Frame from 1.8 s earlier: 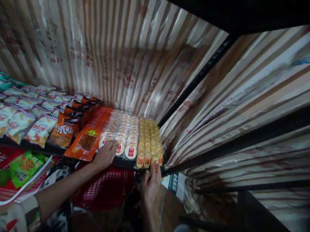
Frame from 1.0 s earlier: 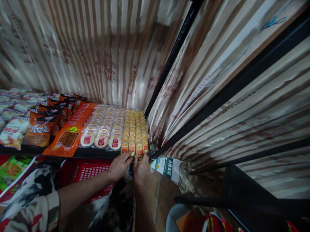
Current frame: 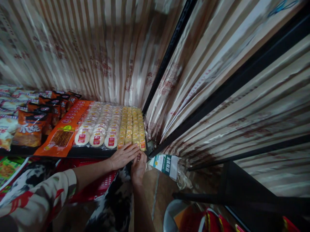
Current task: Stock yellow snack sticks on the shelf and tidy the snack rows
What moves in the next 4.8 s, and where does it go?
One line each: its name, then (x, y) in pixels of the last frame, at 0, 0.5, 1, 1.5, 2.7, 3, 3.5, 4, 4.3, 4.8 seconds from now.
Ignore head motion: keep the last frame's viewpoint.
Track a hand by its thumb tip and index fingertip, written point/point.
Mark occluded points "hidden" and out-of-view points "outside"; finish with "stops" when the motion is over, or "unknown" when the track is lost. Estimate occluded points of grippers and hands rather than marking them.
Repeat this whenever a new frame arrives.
left hand: (132, 158)/(139, 153) (132, 157)/(137, 153) (132, 155)/(138, 151) (133, 155)/(138, 151) (120, 162)/(125, 156) (117, 159)/(123, 153) (118, 160)/(125, 153) (126, 151)/(125, 137) (128, 149)/(127, 136) (129, 148)/(127, 137)
right hand: (138, 156)/(138, 151) (138, 154)/(142, 146) (137, 152)/(140, 145) (138, 153)/(141, 146) (136, 157)/(137, 150) (132, 158)/(129, 151) (135, 158)/(134, 151) (142, 140)/(148, 133) stops

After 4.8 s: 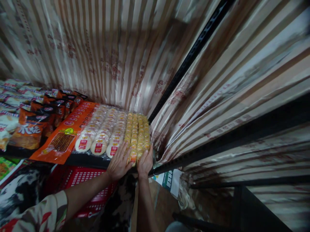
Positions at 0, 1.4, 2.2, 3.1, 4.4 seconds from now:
left hand: (132, 161)/(132, 148) (132, 134)/(131, 130) (132, 136)/(132, 129) (127, 183)/(136, 171) (116, 184)/(128, 170)
right hand: (147, 151)/(151, 145) (150, 126)/(144, 129) (155, 125)/(151, 127) (143, 164)/(150, 157) (138, 170)/(140, 159)

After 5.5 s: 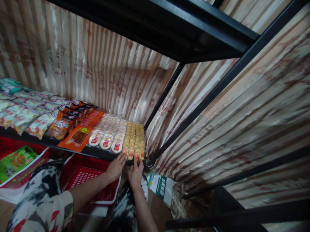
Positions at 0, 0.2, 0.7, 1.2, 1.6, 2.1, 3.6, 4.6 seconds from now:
right hand: (133, 167)/(135, 156) (134, 166)/(135, 156) (136, 157)/(141, 151) (132, 155)/(142, 150) (132, 155)/(142, 150) unknown

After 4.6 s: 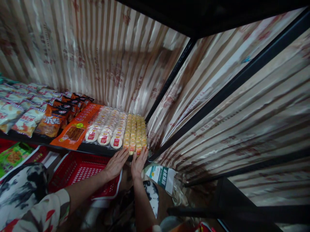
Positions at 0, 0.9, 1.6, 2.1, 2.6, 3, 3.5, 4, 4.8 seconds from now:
left hand: (121, 161)/(130, 155) (135, 160)/(140, 153) (134, 160)/(140, 153) (133, 160)/(140, 153) (133, 159)/(141, 153) (133, 160)/(140, 154) (132, 160)/(139, 153) (124, 160)/(129, 151) (118, 162)/(127, 154)
right hand: (136, 153)/(145, 147) (136, 161)/(140, 152) (142, 153)/(145, 147) (145, 151)/(147, 146) (144, 150)/(148, 145) (144, 147)/(148, 143) (145, 148)/(149, 143) (139, 154)/(146, 148) (139, 153)/(147, 148)

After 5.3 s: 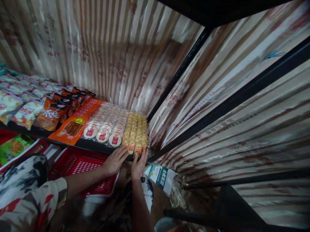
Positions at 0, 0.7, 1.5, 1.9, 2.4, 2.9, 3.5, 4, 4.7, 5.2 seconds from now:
left hand: (121, 161)/(129, 154) (130, 158)/(137, 150) (130, 155)/(139, 151) (133, 155)/(140, 151) (134, 155)/(140, 151) (134, 157)/(140, 151) (135, 156)/(140, 150) stops
right hand: (138, 154)/(145, 148) (139, 153)/(146, 148) (142, 152)/(148, 147) (143, 147)/(148, 144) (148, 142)/(150, 140) (149, 138)/(148, 138) (149, 135)/(147, 135) (149, 128)/(142, 129) (149, 125)/(141, 128) unknown

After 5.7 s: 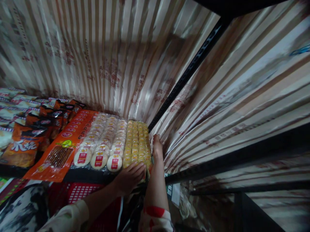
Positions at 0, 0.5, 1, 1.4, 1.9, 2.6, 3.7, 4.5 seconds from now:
right hand: (157, 135)/(151, 135) (148, 177)/(150, 166) (148, 174)/(149, 162) (149, 173)/(150, 159) (148, 172)/(150, 164) (149, 172)/(149, 167) (156, 154)/(151, 149) (151, 138)/(146, 139)

